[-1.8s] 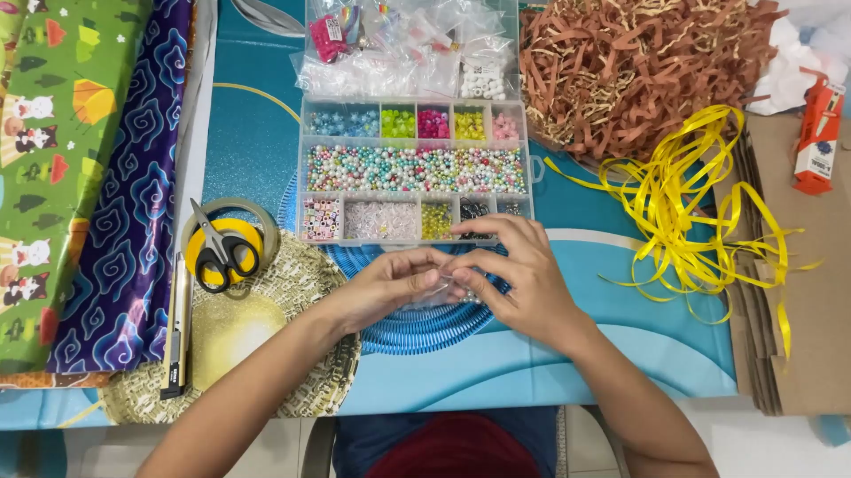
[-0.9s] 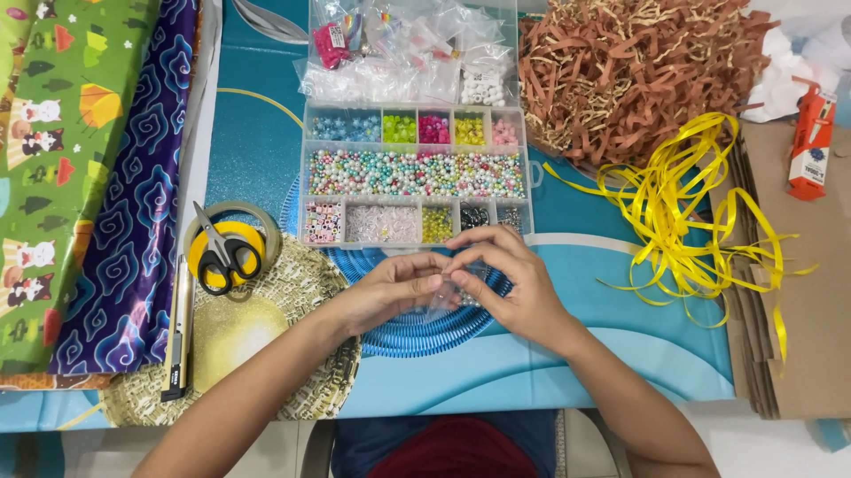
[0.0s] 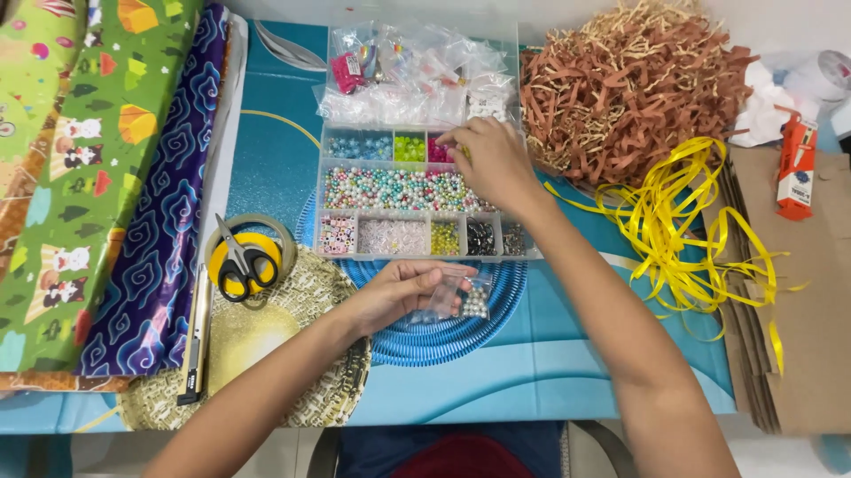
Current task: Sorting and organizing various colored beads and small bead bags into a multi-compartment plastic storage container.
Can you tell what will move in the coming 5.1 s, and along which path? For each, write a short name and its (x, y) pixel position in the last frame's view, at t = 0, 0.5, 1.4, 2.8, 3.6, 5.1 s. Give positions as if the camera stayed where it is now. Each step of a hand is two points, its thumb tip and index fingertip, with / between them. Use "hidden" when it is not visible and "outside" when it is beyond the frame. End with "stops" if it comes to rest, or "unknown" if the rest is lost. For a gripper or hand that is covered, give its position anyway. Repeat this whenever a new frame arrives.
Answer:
right hand: (452, 151)/(446, 144) (438, 162)/(439, 157) (445, 151)/(442, 147) (462, 260)/(454, 237) (459, 266)/(460, 262) (458, 272)/(459, 280)

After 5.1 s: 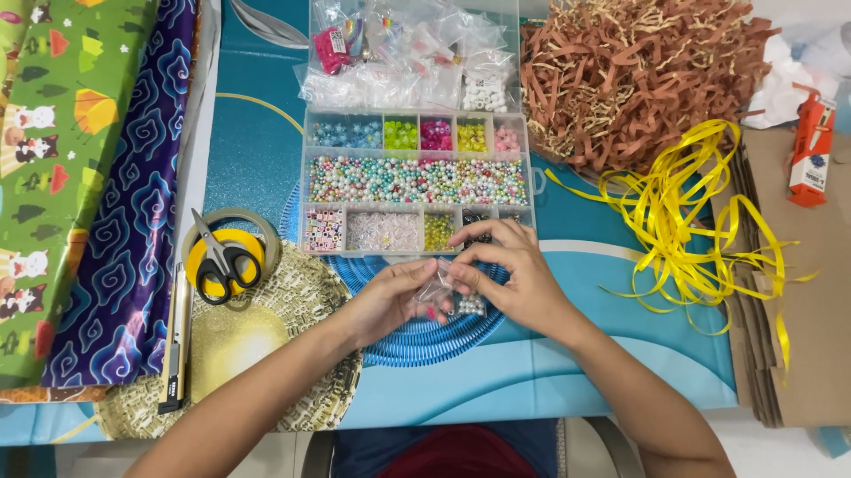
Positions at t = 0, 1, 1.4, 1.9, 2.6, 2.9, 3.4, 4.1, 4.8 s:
left hand: (431, 264)/(458, 276) (428, 247)/(464, 259) (429, 247)/(463, 259) (428, 246)/(464, 258) (430, 246)/(462, 260) (429, 246)/(461, 262) (434, 251)/(462, 266) stops
right hand: (452, 269)/(454, 277) (436, 155)/(427, 147) (434, 139)/(438, 134) (427, 145)/(429, 141) (430, 138)/(431, 133) (438, 133)/(437, 129) (461, 252)/(451, 245) (461, 257)/(445, 248) (504, 178)/(502, 171)

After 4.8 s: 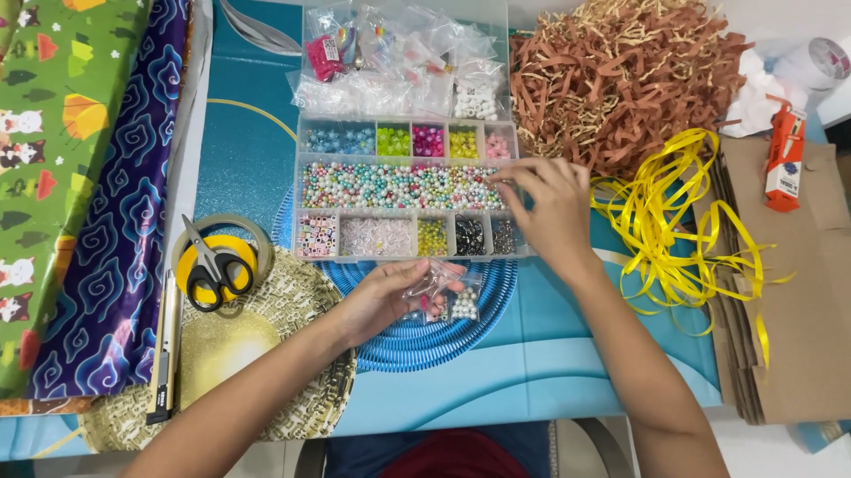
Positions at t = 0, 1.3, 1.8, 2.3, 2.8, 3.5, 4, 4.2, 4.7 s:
right hand: (496, 185)/(494, 178) (437, 146)/(439, 159) (441, 140)/(445, 157) (438, 134)/(447, 145) (447, 150)/(451, 165) (445, 162)/(452, 158) (441, 162)/(450, 155) (446, 164)/(453, 157) (435, 165)/(455, 154)

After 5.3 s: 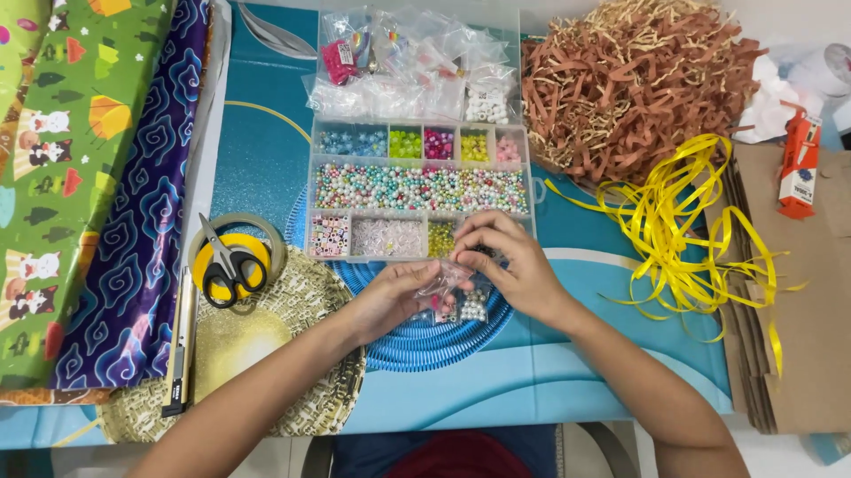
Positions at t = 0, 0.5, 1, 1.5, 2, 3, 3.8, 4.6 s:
right hand: (458, 252)/(452, 253) (463, 264)/(457, 257) (470, 263)/(457, 255) (456, 283)/(454, 284) (461, 158)/(461, 151) (444, 151)/(446, 156) (457, 157)/(457, 165) (457, 153)/(459, 165)

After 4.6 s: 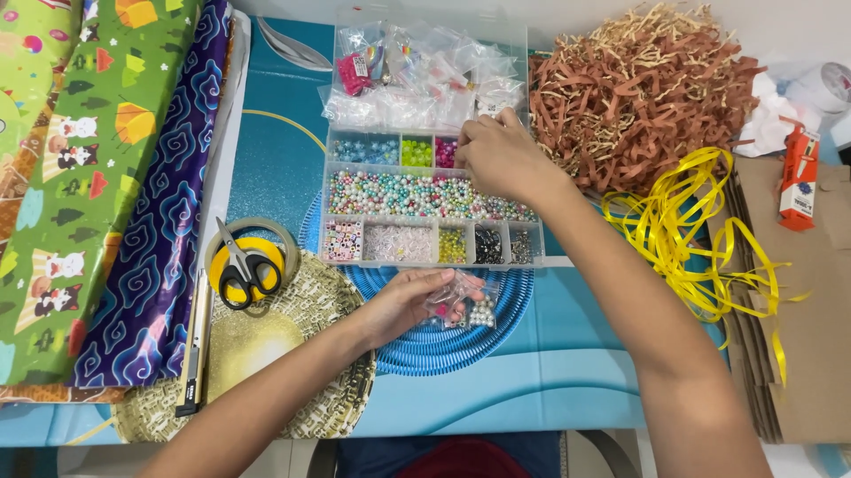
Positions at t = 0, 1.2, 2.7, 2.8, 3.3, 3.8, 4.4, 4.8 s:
right hand: (467, 163)/(469, 175) (463, 173)/(469, 170) (492, 213)/(478, 211) (480, 178)/(473, 173) (447, 156)/(451, 151) (467, 226)/(467, 221) (484, 271)/(479, 267) (475, 279)/(474, 275)

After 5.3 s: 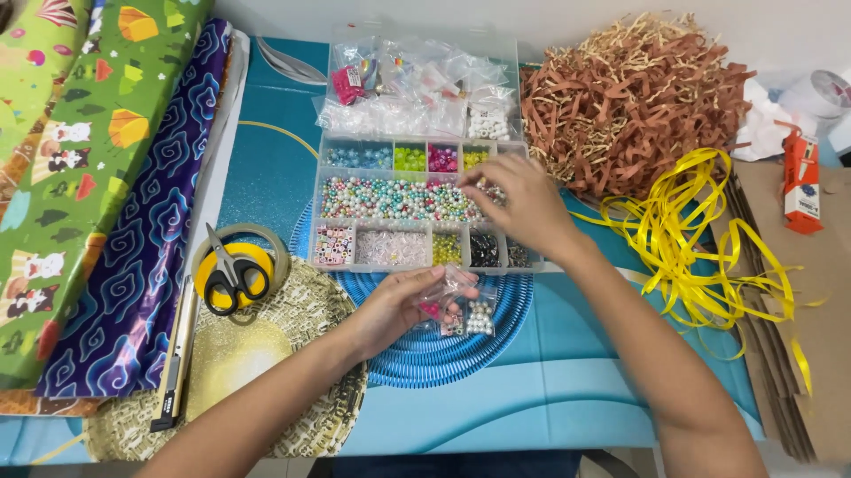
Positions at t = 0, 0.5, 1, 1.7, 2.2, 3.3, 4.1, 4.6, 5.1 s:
pinch of magenta beads: hidden hidden hidden hidden (477, 216) (469, 272) (469, 271) hidden hidden
right hand: (462, 190)/(462, 188) (453, 170)/(445, 168) (445, 171)/(438, 168) (445, 170)/(443, 167) (480, 211)/(471, 206) (475, 276)/(469, 264) (476, 273)/(462, 263) (483, 262)/(467, 256) (458, 156)/(439, 167)

